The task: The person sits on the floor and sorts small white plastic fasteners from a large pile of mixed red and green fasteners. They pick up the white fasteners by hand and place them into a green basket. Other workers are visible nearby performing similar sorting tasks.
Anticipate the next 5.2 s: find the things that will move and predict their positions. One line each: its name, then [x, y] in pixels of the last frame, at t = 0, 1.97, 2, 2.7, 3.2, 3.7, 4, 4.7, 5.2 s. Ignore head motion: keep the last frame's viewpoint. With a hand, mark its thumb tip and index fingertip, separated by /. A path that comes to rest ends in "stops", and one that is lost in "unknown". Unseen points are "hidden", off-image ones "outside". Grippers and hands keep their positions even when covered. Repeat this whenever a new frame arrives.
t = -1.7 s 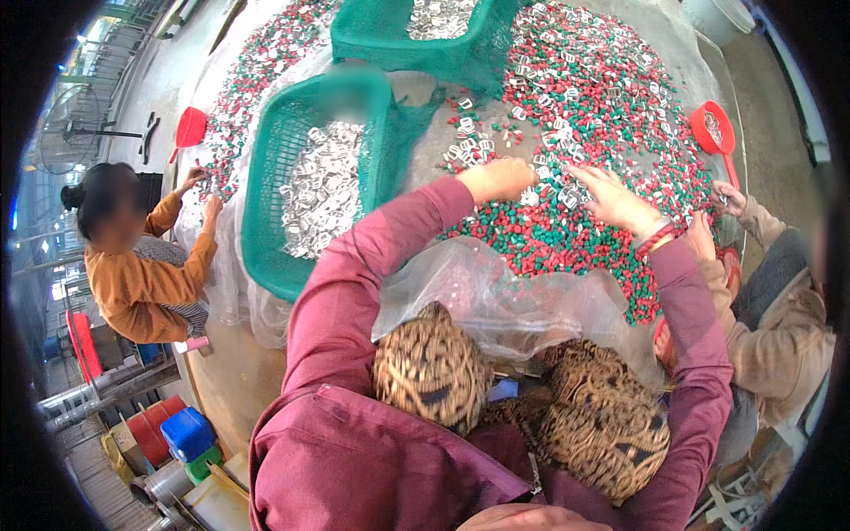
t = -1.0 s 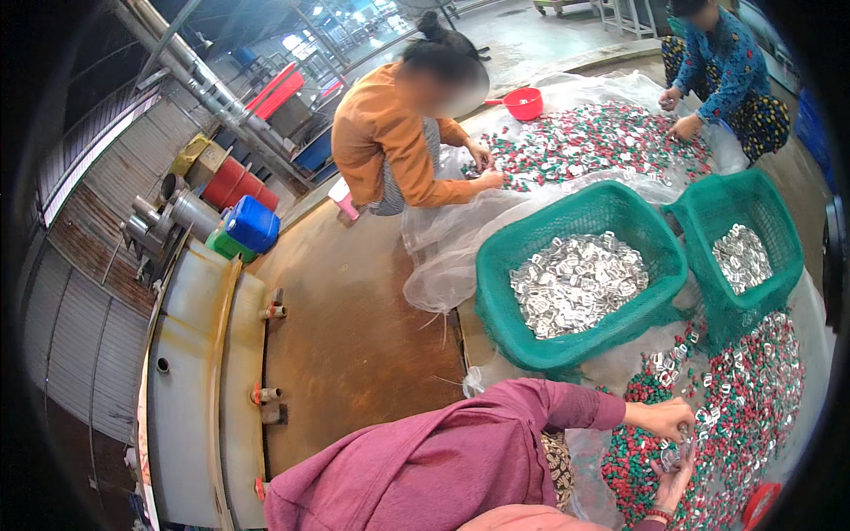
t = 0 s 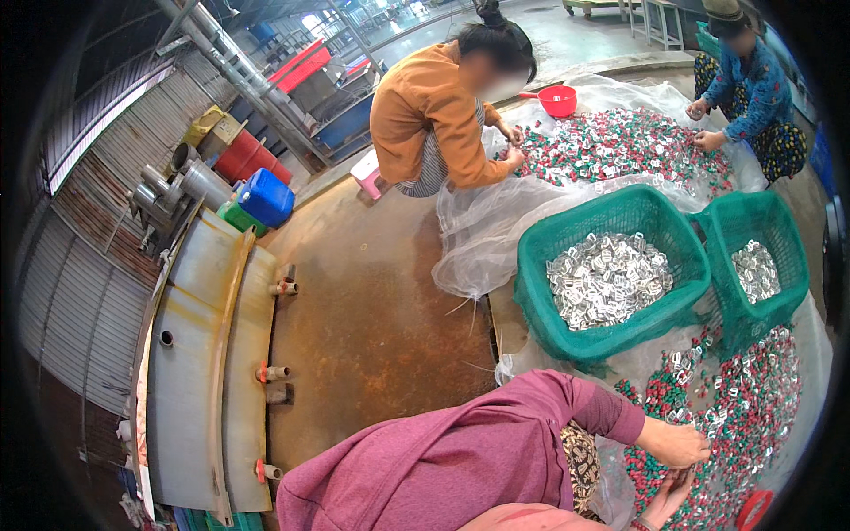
left hand: [686, 464]/[696, 454] [688, 436]/[692, 432] [688, 437]/[692, 433] [686, 438]/[687, 432] [684, 435]/[692, 433] [681, 440]/[689, 450] [684, 440]/[693, 437] [691, 433]/[693, 433] [691, 434]/[695, 434]
right hand: [677, 475]/[689, 462] [687, 454]/[705, 445] [685, 455]/[701, 445] [682, 449]/[682, 441] [681, 449]/[690, 439] [677, 455]/[681, 446] [682, 456]/[687, 446] [691, 457]/[707, 445] [687, 454]/[690, 447]

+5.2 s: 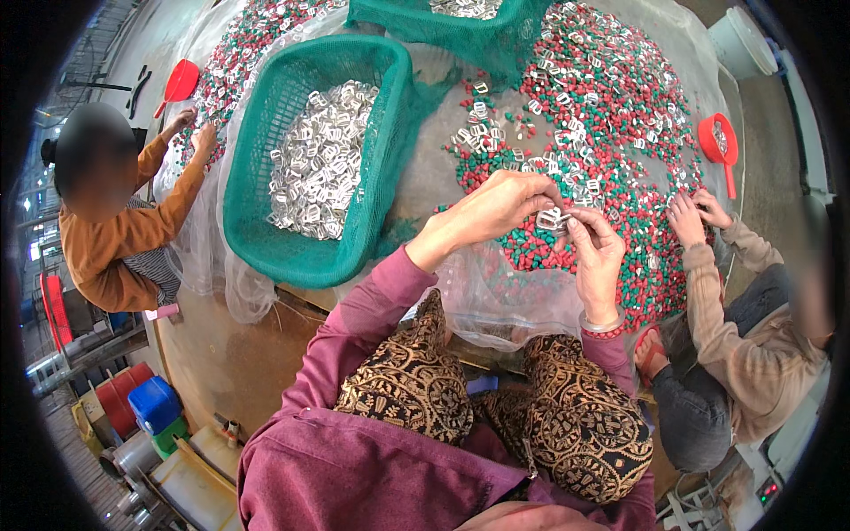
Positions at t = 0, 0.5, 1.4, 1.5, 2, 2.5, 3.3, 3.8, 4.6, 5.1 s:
bunch of white buckle fasteners: [551, 218] [548, 216] [554, 234] [522, 182] [494, 161] [520, 156] [552, 150] [540, 190] [537, 195] [513, 215]
left hand: [549, 207]/[556, 199] [537, 238]/[545, 189] [547, 210]/[555, 202] [534, 189]/[539, 183] [505, 140]/[510, 159] [525, 165]/[522, 162] [547, 152]/[543, 153] [538, 190]/[544, 187] [534, 194]/[542, 183] [513, 179]/[538, 196]
right hand: [571, 223]/[567, 213] [569, 219]/[563, 208] [572, 219]/[552, 208] [572, 218]/[550, 207] [612, 205]/[593, 192] [544, 219]/[542, 204] [586, 206]/[586, 190] [564, 209]/[560, 194] [552, 210]/[546, 197] [545, 214]/[544, 194]

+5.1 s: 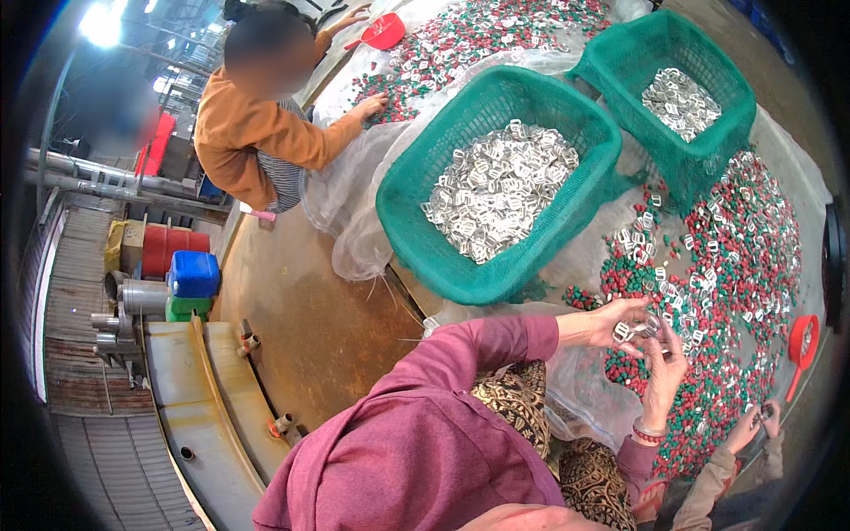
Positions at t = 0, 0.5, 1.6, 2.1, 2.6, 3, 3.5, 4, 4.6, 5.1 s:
bunch of white buckle fasteners: hidden hidden hidden hidden hidden hidden hidden hidden [647, 294] [670, 334]
small stack of white buckle fasteners: hidden hidden hidden hidden hidden hidden hidden hidden [667, 344] [665, 365]
left hand: [652, 300]/[662, 324] [576, 166]/[578, 154] [667, 347]/[665, 330] [675, 356]/[676, 346] [673, 349]/[676, 343] [659, 364]/[680, 339] [652, 307]/[660, 304] [648, 301]/[648, 295] [666, 287]/[662, 302] [667, 332]/[667, 330]
right hand: [659, 342]/[666, 325] [678, 349]/[677, 333] [680, 343]/[681, 331] [689, 349]/[688, 339] [689, 350]/[692, 340] [709, 370]/[722, 353] [678, 324]/[693, 301] [665, 340]/[683, 330] [674, 342]/[667, 338] [684, 341]/[672, 342]

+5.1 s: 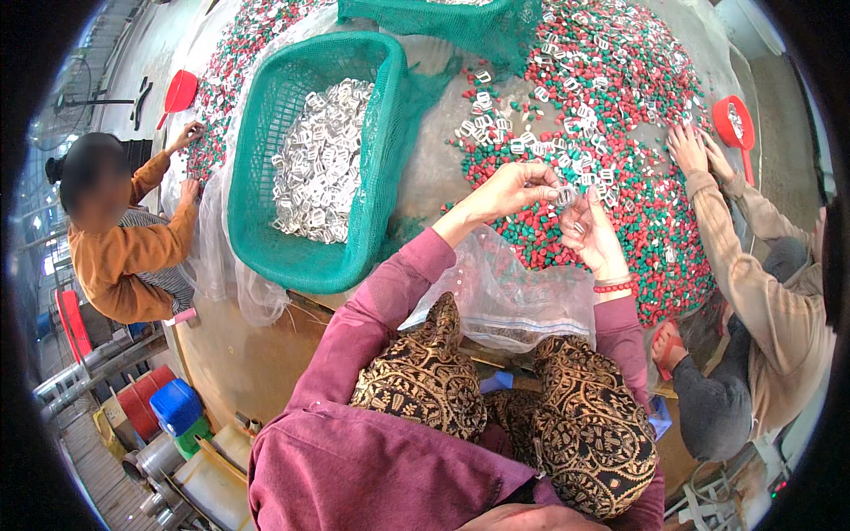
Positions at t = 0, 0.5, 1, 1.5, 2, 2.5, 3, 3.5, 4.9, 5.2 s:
bunch of white buckle fasteners: [564, 195] [555, 207] [484, 174] [498, 182] [512, 190] [526, 198] [542, 189] [569, 191] [550, 189] [554, 202]
small stack of white buckle fasteners: [580, 227] [602, 228] [625, 230] [611, 213] [598, 199] [585, 202] [582, 195] [591, 197] hidden hidden
left hand: [557, 196]/[558, 193] [547, 207]/[551, 195] [504, 158]/[514, 151] [544, 167]/[540, 164] [542, 166]/[528, 158] [548, 192]/[550, 183] [566, 198]/[558, 188] [558, 187]/[557, 176] [548, 179]/[552, 170] [547, 182]/[549, 175]
right hand: [586, 192]/[573, 201] [567, 201]/[560, 195] [644, 197]/[626, 211] [594, 200]/[597, 189] [595, 202]/[592, 202] [597, 201]/[594, 204] [597, 197]/[593, 203] [586, 192]/[584, 199] [568, 200]/[563, 189] [573, 200]/[567, 198]

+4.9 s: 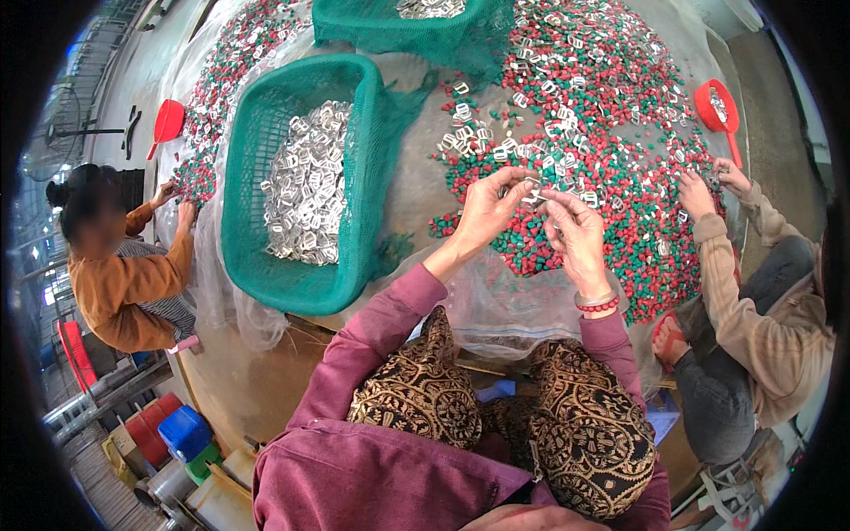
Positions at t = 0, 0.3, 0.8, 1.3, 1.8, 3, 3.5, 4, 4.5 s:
bunch of white buckle fasteners: [534, 195] [538, 208] [495, 215] [531, 212] [542, 217] [508, 165] [503, 177] [498, 189] hidden
small stack of white buckle fasteners: hidden hidden [567, 213] [560, 216] [558, 221] hidden [624, 238] [562, 211] [582, 209]
left hand: [530, 185]/[534, 176] [529, 188]/[531, 181] [507, 188]/[506, 190] [549, 222]/[544, 210] [544, 231]/[542, 212] [520, 167]/[510, 164] [526, 151]/[525, 139] [521, 170]/[518, 178] [570, 182]/[558, 171]
right hand: [552, 204]/[547, 193] [557, 204]/[552, 202] [567, 206]/[563, 196] [564, 204]/[560, 200] [562, 207]/[558, 198] [567, 208]/[577, 201] [625, 217]/[616, 210] [549, 214]/[557, 213] [579, 215]/[581, 209]

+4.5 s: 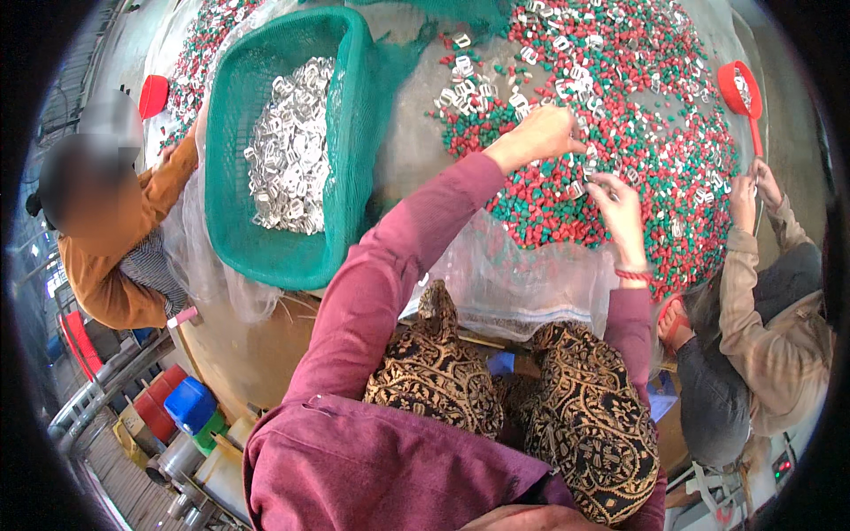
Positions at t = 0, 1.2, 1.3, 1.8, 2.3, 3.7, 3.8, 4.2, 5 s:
bunch of white buckle fasteners: hidden [420, 246] [363, 224] hidden hidden hidden hidden hidden hidden
small stack of white buckle fasteners: [594, 178] [579, 191] [504, 170] hidden hidden hidden hidden hidden hidden
few white buckle fasteners: hidden hidden hidden hidden hidden [553, 148] [546, 142] [550, 160] [482, 116]
few white buckle fasteners: hidden hidden hidden hidden hidden [577, 164] [570, 163] [576, 146] [627, 159]
left hand: [582, 148]/[569, 135] [427, 253]/[417, 244] [367, 230]/[358, 221] [160, 178]/[150, 143] [535, 121]/[550, 100] [549, 149]/[535, 140] [546, 141]/[539, 146] [558, 151]/[558, 153] [479, 97]/[489, 106]
right hand: [590, 185]/[592, 178] [589, 162]/[561, 142] [500, 129]/[469, 117] unknown

